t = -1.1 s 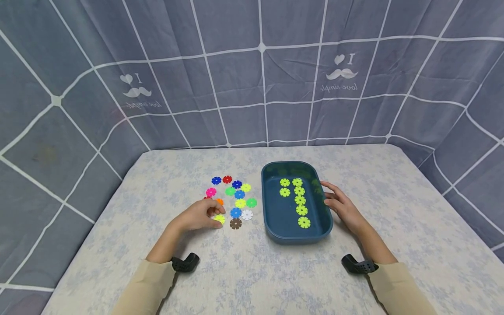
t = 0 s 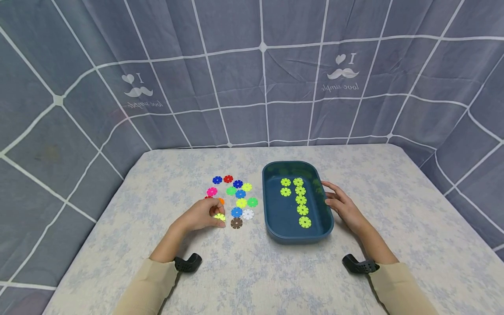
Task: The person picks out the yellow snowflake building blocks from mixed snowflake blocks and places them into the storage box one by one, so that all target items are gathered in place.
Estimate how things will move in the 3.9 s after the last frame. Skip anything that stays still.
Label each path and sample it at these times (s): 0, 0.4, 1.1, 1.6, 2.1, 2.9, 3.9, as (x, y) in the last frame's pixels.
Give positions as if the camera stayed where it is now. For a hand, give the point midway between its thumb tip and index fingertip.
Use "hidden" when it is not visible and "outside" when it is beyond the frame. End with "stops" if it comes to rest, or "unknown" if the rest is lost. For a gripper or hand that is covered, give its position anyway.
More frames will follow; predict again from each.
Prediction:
yellow snowflake block: (220, 217) (220, 220) (221, 217) (225, 214) (233, 209) (255, 198) (274, 196)
left hand: (220, 221) (222, 217) (222, 211) (226, 208) (233, 204) (253, 194) (273, 192)

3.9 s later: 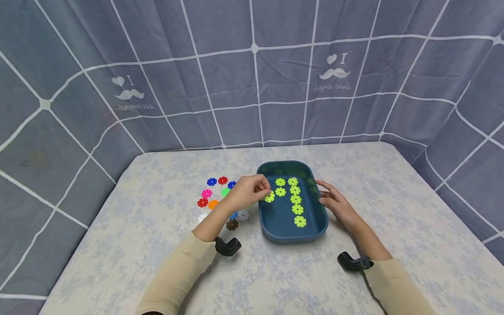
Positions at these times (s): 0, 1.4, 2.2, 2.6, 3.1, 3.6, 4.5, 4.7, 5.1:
yellow snowflake block: (269, 197) (283, 201) stops
left hand: (267, 193) (279, 204) (280, 206) (280, 208) (280, 208) (285, 202) (246, 184) (240, 185) (241, 188)

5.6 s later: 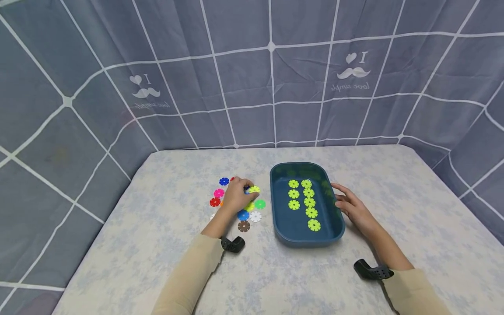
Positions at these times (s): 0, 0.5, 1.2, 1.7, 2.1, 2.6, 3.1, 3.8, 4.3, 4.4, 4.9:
yellow snowflake block: (254, 189) (255, 189) (256, 190) (258, 188) (261, 187) (271, 192) (281, 200) (288, 211) (292, 216) stops
left hand: (253, 190) (252, 188) (253, 184) (255, 182) (258, 182) (269, 186) (280, 194) (288, 205) (294, 211) (294, 212) (299, 215)

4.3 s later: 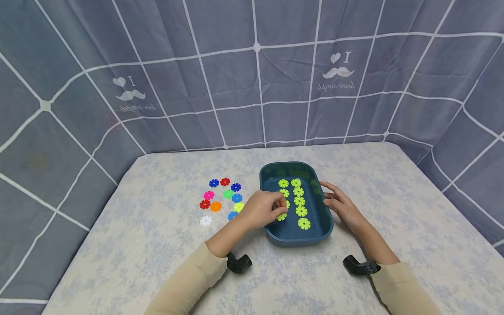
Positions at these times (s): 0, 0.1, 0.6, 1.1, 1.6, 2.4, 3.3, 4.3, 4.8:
left hand: (283, 211) (284, 212) (289, 214) (289, 219) (289, 218) (290, 219) (294, 207) (277, 196) (257, 194)

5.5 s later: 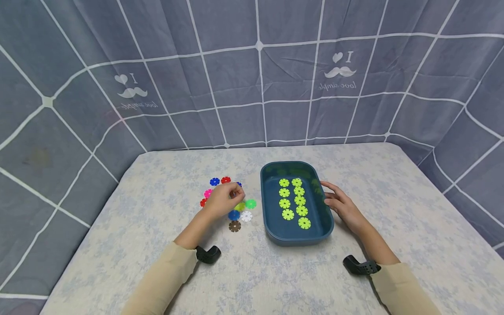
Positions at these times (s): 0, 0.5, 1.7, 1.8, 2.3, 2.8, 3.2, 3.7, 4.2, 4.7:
yellow snowflake block: (240, 207) (240, 207) (240, 205) (239, 204) (239, 202) (240, 205) (241, 204) (244, 204) (250, 204) (257, 209)
left hand: (241, 196) (236, 204) (238, 207) (238, 207) (237, 204) (236, 201) (238, 199) (242, 199) (248, 200) (255, 204)

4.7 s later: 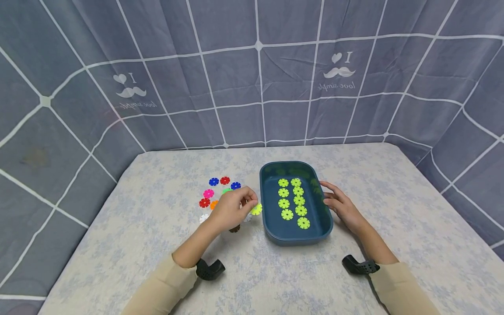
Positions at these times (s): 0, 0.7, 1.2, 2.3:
yellow snowflake block: (256, 209) (275, 214) (283, 215) (289, 229)
left hand: (254, 204) (274, 209) (284, 209) (289, 227)

